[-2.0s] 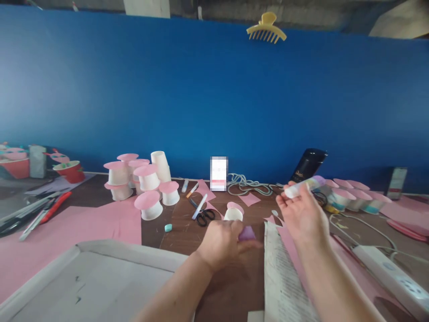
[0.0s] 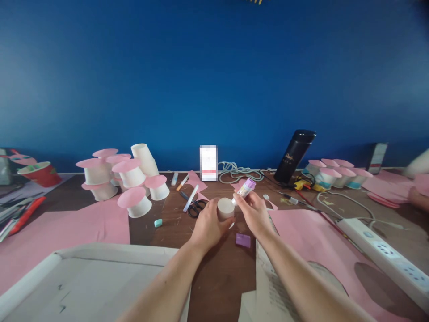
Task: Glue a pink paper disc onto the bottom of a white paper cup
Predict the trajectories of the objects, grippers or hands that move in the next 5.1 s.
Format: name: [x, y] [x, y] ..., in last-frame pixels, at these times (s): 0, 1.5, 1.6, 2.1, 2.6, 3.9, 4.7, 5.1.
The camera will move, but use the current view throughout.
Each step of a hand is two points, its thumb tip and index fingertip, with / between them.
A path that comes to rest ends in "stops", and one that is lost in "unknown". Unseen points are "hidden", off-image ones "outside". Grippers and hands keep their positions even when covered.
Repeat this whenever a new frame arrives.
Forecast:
white and purple glue stick: [244, 191] [228, 197] [226, 195] [229, 195] [239, 191] [230, 192] [235, 192] [232, 195]
right hand: [236, 193]/[235, 192] [223, 207]/[221, 194] [220, 206]/[218, 195] [226, 200]/[224, 191] [231, 195]/[232, 185] [227, 200]/[227, 192] [230, 200]/[231, 193] [225, 202]/[225, 195]

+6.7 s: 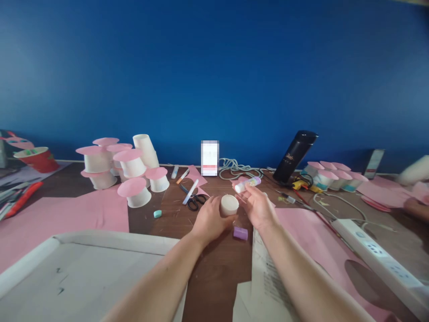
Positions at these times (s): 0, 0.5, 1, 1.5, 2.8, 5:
white and purple glue stick: [248, 184] [245, 186] [242, 185] [241, 186] [258, 180] [235, 209]
white paper cup: [229, 207] [228, 207] [228, 207] [228, 207] [219, 201] [222, 202]
left hand: [235, 215]/[226, 202] [234, 214]/[226, 202] [234, 214]/[225, 202] [234, 215]/[226, 202] [226, 206]/[217, 197] [227, 208]/[220, 198]
right hand: [245, 183]/[241, 181] [239, 187]/[238, 183] [237, 191]/[235, 185] [236, 192]/[236, 183] [252, 181]/[250, 185] unknown

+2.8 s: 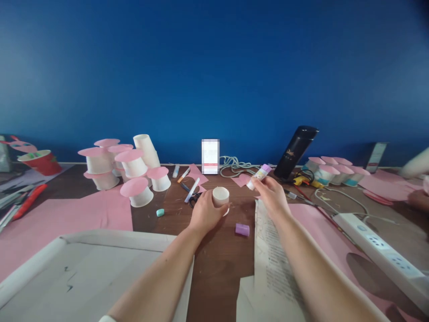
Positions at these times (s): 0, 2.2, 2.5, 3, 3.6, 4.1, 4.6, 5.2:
white and purple glue stick: [259, 176] [236, 206] stops
white paper cup: [221, 199] [223, 199] [223, 199] [223, 199] [223, 198] [224, 198] [224, 198] [226, 206]
pink paper disc: [244, 179] [244, 179] [244, 179] [244, 179] [237, 175] [236, 174] [232, 168] [231, 186]
left hand: [228, 203]/[218, 194] [228, 206]/[221, 195] [228, 205]/[221, 194] [229, 206]/[221, 195] [229, 206]/[221, 194] [229, 206]/[222, 194] [229, 206]/[221, 193] [225, 196]/[219, 182]

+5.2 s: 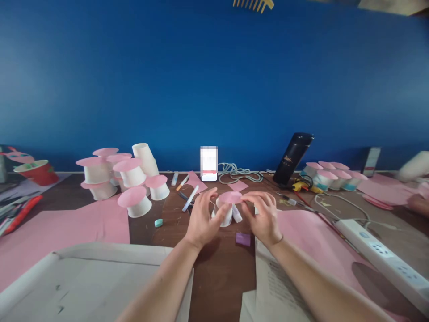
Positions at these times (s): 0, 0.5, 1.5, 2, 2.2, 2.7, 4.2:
left hand: [224, 205]/[218, 190] [213, 194]/[212, 192] [219, 199]/[214, 194] stops
right hand: [244, 202]/[242, 200] [240, 204]/[235, 202] [240, 209]/[235, 210] [245, 214]/[233, 191] [243, 217]/[229, 192] [241, 219]/[227, 192] [230, 210]/[233, 190]

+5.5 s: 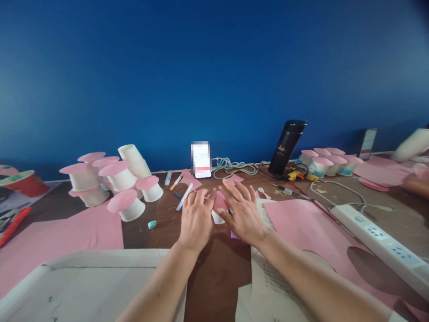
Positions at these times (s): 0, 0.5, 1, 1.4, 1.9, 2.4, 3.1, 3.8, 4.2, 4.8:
left hand: [211, 204]/[218, 192] [209, 204]/[216, 190] [209, 209]/[214, 193] [208, 211]/[210, 190] [214, 217]/[215, 197] [220, 228]/[223, 202] [220, 213]/[201, 185] [217, 210]/[213, 190] [220, 208]/[215, 189] [220, 210]/[217, 192]
right hand: [218, 209]/[219, 189] [220, 208]/[222, 186] [224, 205]/[220, 189] [227, 203]/[227, 185] [222, 205]/[226, 188] [228, 204]/[231, 184] [234, 197]/[236, 183] [243, 203]/[240, 182] [237, 211]/[228, 191] [234, 209]/[225, 192]

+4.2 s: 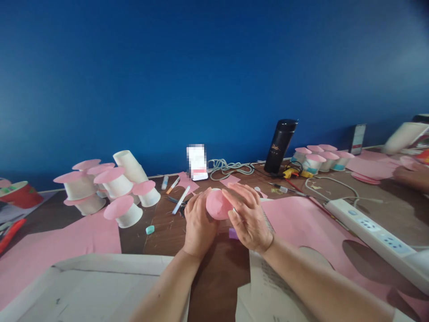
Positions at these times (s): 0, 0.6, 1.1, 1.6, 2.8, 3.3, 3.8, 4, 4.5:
white paper cup: [217, 215] [218, 216] [212, 214] [211, 214] [193, 207] [127, 182] [131, 181] [132, 181] [135, 185]
pink paper disc: [219, 204] [220, 206] [215, 201] [215, 201] [194, 193] [128, 169] [130, 169] [130, 169] [134, 174]
left hand: [217, 209]/[211, 191] [217, 211]/[213, 194] [218, 210]/[208, 195] [216, 212]/[208, 197] [203, 203]/[187, 189] [142, 175]/[123, 175] unknown
right hand: [232, 211]/[222, 192] [229, 209]/[220, 193] [230, 208]/[226, 186] [224, 211]/[220, 190] [231, 201]/[232, 185] [227, 200]/[226, 187] [226, 201]/[224, 191] [226, 201]/[223, 192] [224, 202]/[221, 194]

